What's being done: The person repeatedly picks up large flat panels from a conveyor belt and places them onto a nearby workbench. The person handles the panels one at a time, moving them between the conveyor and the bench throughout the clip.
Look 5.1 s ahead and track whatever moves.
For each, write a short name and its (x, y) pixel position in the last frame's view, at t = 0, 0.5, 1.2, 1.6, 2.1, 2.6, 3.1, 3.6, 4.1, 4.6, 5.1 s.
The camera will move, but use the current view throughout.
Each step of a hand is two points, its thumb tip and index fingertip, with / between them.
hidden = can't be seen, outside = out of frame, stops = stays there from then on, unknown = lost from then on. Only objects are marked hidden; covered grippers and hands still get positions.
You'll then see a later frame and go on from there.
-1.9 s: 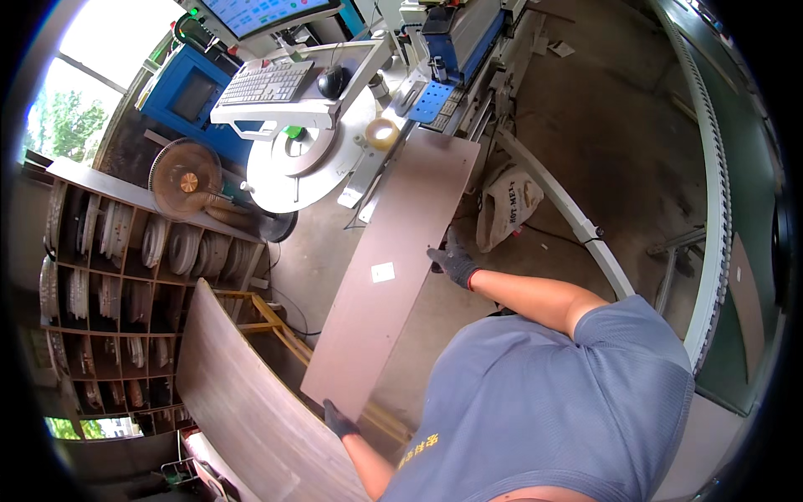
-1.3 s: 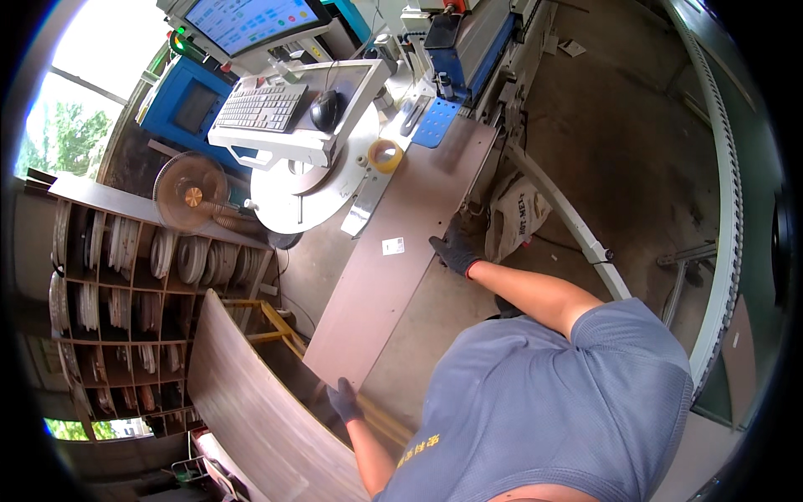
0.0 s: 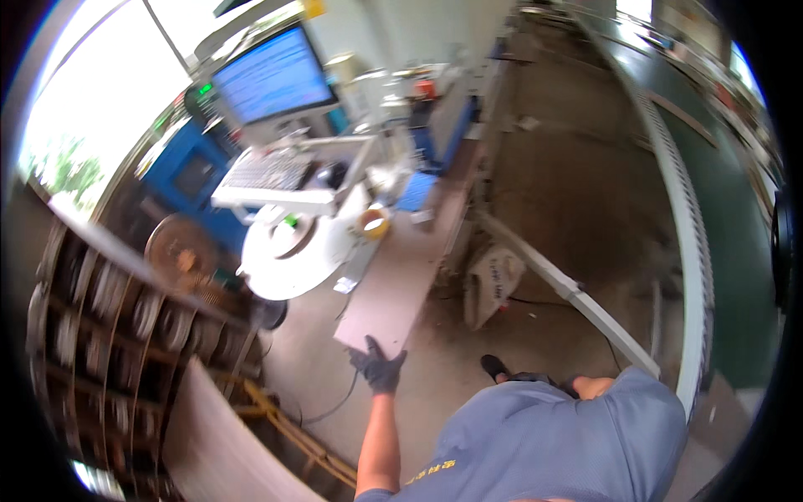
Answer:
brown laminated panel with white label: (412, 248) (422, 222) hidden hidden hidden hidden hidden hidden hidden hidden hidden
brown laminated panel with white label: (715, 424) (715, 424) (725, 436) (716, 438) (706, 446) (726, 422) (686, 415) (569, 359) (414, 393) (392, 396) (384, 336)
left hand: (403, 354)/(364, 338) (401, 314)/(365, 297) (487, 409)/(489, 407) (537, 402)/(536, 397) (553, 419)/(555, 414) (664, 405)/(662, 404) (653, 407)/(655, 401) (458, 345)/(452, 351) outside outside (339, 462)/(349, 463)
right hand: (565, 387)/(565, 383) (566, 410)/(570, 408) (699, 424)/(703, 430) (678, 441)/(689, 442) (652, 470)/(641, 470) (688, 444)/(681, 438) (647, 428)/(631, 425) (647, 365)/(632, 356) (493, 316)/(480, 321) (457, 334)/(450, 334) (439, 339)/(451, 310)

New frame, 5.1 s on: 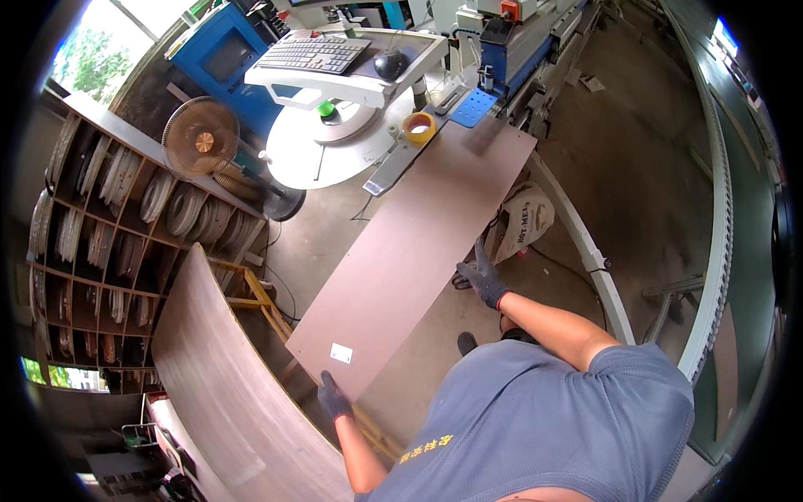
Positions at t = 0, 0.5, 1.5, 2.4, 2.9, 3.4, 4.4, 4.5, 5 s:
brown laminated panel with white label: (408, 251) (427, 218) (468, 189) (526, 165) (565, 141) hidden hidden hidden hidden
brown laminated panel with white label: (725, 370) (725, 370) (725, 370) (725, 370) hidden (661, 496) hidden hidden (687, 475)
left hand: (324, 372)/(333, 374) (326, 363)/(328, 362) (420, 314)/(374, 288) (417, 233)/(406, 207) (480, 366)/(495, 356) (546, 365)/(551, 357) (619, 417)/(616, 412) (645, 434)/(640, 431) (613, 400)/(615, 401)
right hand: (459, 266)/(479, 240) (463, 255)/(469, 237) (541, 286)/(541, 283) (654, 367)/(663, 359) (635, 452)/(644, 459) (591, 476)/(583, 478) (639, 473)/(635, 463) (639, 462)/(635, 452) (606, 431)/(601, 417)

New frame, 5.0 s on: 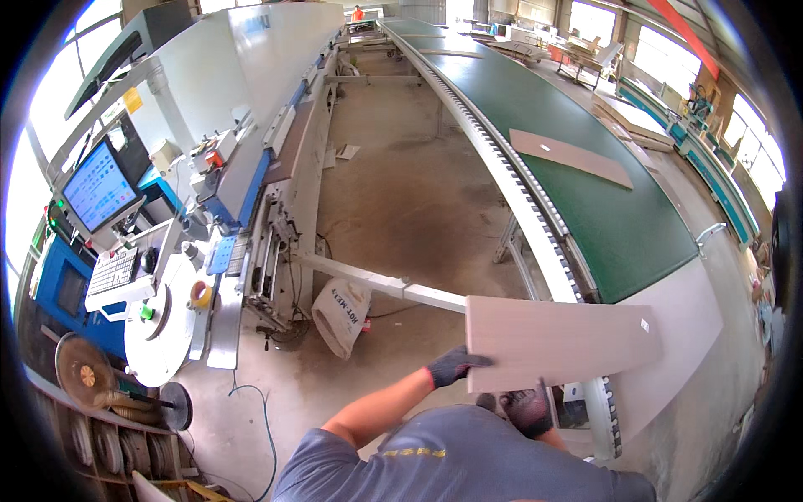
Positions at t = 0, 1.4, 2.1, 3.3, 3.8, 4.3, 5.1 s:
brown laminated panel with white label: (565, 343) (245, 408) (225, 361) (235, 301) (248, 283) (263, 241) hidden
brown laminated panel with white label: (572, 157) (572, 157) (572, 157) (572, 157) (572, 157) (572, 157) (652, 346)
left hand: (487, 360)/(496, 359) outside (251, 499)/(261, 498) (274, 415)/(237, 405) (262, 365)/(231, 356) (315, 392)/(301, 373) (412, 380)/(408, 363)
right hand: (535, 379)/(516, 375) (283, 360)/(291, 348) (265, 363)/(273, 337) (419, 355)/(420, 353) (494, 403)/(493, 392) (606, 303)/(617, 298) (595, 411)/(589, 424)

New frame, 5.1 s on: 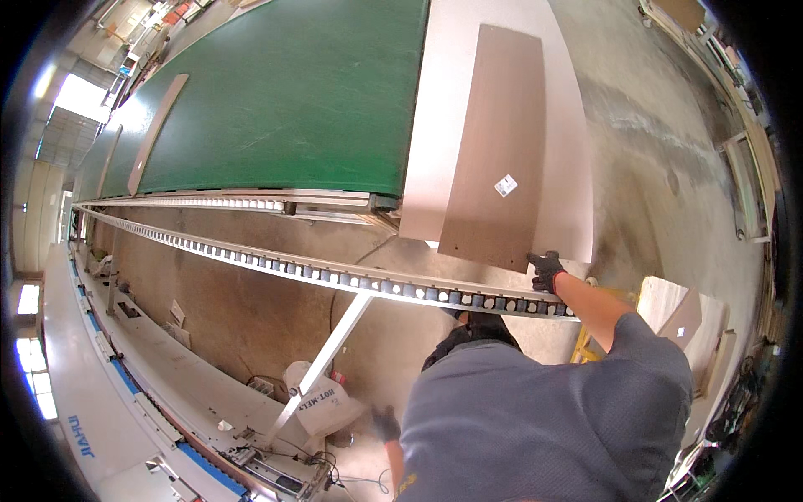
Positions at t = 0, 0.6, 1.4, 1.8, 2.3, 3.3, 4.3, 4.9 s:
brown laminated panel with white label: (499, 151) (473, 167) (351, 491) outside outside outside outside outside
left hand: (390, 409)/(374, 405) (402, 383)/(392, 374) (365, 450)/(366, 434) outside outside outside outside outside
right hand: (526, 252)/(537, 255) (510, 220)/(498, 222) (422, 392)/(412, 379) (366, 338)/(350, 343) (325, 475)/(334, 475) outside/(336, 493) (320, 499)/(321, 495) (335, 436)/(339, 434)

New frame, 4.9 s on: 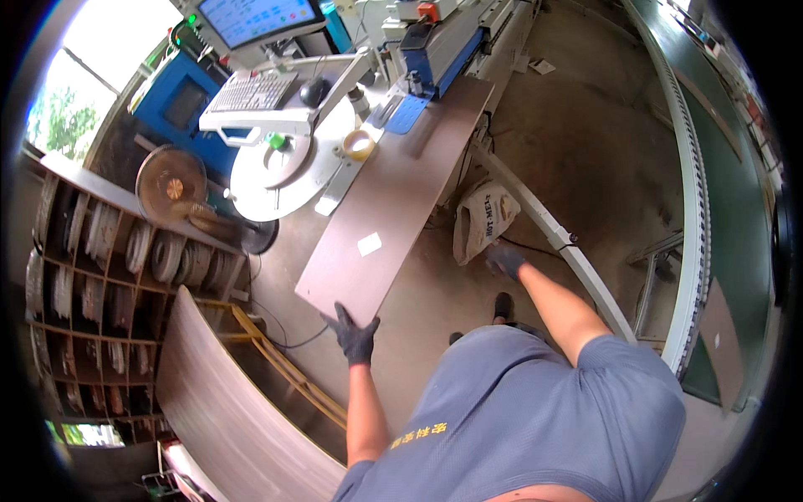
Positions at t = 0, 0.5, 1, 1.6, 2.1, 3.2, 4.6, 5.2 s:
brown laminated panel with white label: (395, 201) (407, 177) (467, 143) (672, 155) (672, 155) hidden hidden hidden
brown laminated panel with white label: (720, 341) (720, 341) (698, 414) (685, 442) (683, 407) (464, 283) (368, 258) (377, 243)
left hand: (381, 316)/(338, 299) (406, 272)/(365, 253) (399, 247)/(385, 225) (550, 324)/(546, 310) (663, 386)/(662, 381) (316, 355)/(327, 357) (301, 386)/(300, 384) (344, 387)/(306, 379)
right hand: (496, 256)/(497, 261) (650, 387)/(658, 395) (676, 400)/(670, 413) (653, 441)/(651, 435) (616, 403)/(618, 398) (572, 267)/(558, 258) (408, 264)/(425, 237) (413, 250)/(421, 228)

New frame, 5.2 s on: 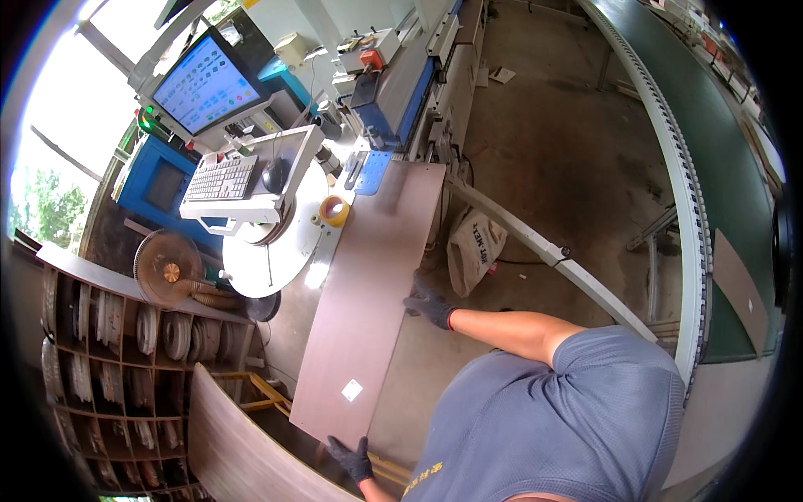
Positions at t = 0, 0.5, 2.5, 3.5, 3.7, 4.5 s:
brown laminated panel with white label: (370, 301) (370, 293) (402, 195) (486, 91) stops
brown laminated panel with white label: (740, 291) (740, 291) (740, 291) (704, 419) (705, 415) (719, 417)
left hand: (365, 440)/(328, 438) (369, 439)/(329, 436) (381, 308)/(363, 284) (517, 340)/(518, 338) (520, 358)/(521, 349) (660, 382)/(654, 378)
right hand: (405, 304)/(410, 279) (406, 305)/(414, 273) (693, 297)/(704, 289) (635, 444)/(622, 449) (637, 439)/(630, 438) (621, 403)/(615, 398)

